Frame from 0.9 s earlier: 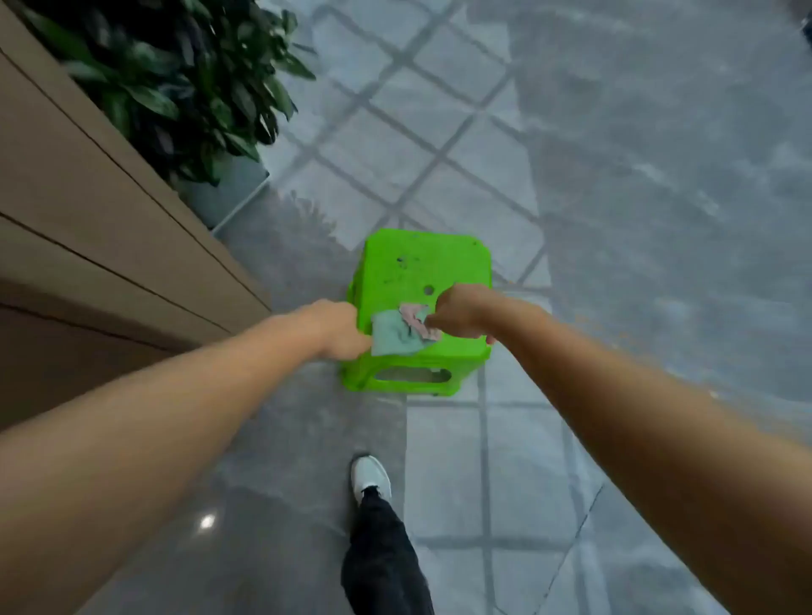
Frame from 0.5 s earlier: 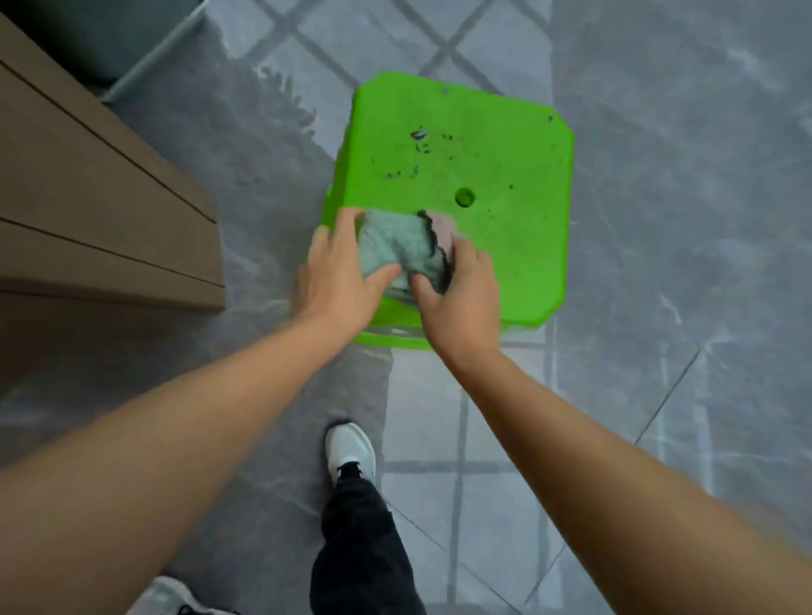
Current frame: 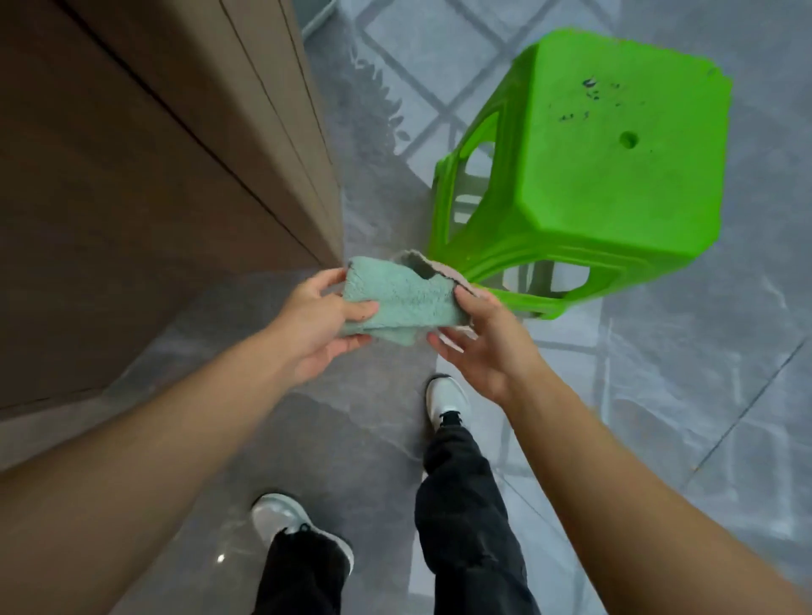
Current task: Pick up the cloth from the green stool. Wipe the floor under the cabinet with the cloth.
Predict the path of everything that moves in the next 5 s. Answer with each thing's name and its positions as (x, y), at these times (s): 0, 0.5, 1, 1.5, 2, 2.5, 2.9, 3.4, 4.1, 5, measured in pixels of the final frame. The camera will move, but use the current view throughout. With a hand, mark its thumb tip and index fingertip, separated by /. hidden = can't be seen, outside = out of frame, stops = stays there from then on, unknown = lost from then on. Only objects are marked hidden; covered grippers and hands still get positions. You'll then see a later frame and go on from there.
green and pink cloth: (405, 298) (365, 345) (323, 286) (300, 286) (256, 294) (230, 296) (254, 301) (163, 360) (205, 317) (215, 304)
left hand: (378, 310)/(371, 277) (346, 358)/(354, 343) (304, 286)/(290, 276) (252, 355)/(221, 359) (251, 352)/(218, 357) (251, 353)/(217, 358) (250, 355)/(218, 358) (176, 414)/(149, 423) stops
right hand: (451, 294)/(457, 292) (389, 328)/(382, 322) (353, 296)/(343, 285) (307, 323)/(289, 291) (270, 323)/(246, 298) (242, 331)/(220, 299) (273, 332)/(246, 306) (195, 379)/(160, 371) (226, 340)/(205, 326) (232, 327)/(206, 313)

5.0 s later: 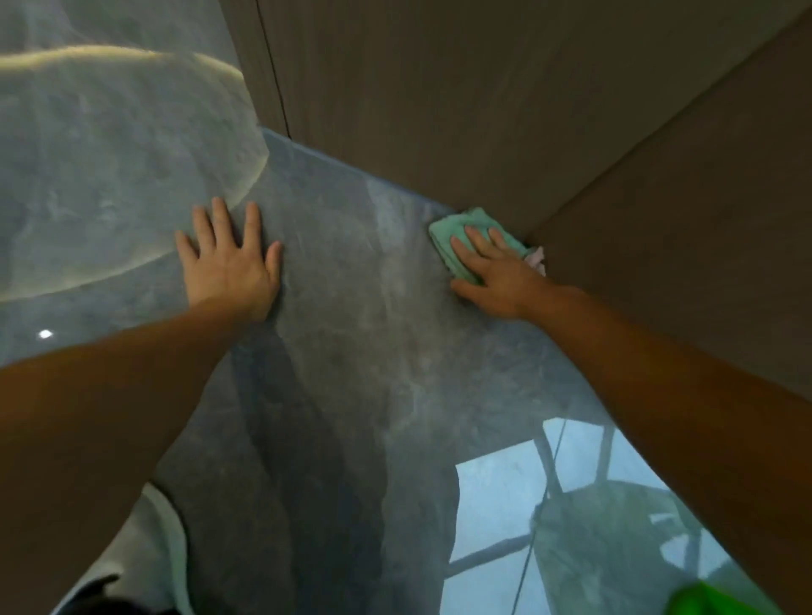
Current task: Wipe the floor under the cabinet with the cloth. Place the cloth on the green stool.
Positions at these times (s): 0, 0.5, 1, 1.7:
green and pink cloth: (482, 246) (580, 392) (606, 455) hidden
left hand: (275, 245)/(247, 210) (486, 400)/(456, 341) (594, 476)/(561, 436) unknown
right hand: (454, 283)/(456, 238) (545, 413)/(556, 367) (627, 457)/(649, 431) unknown

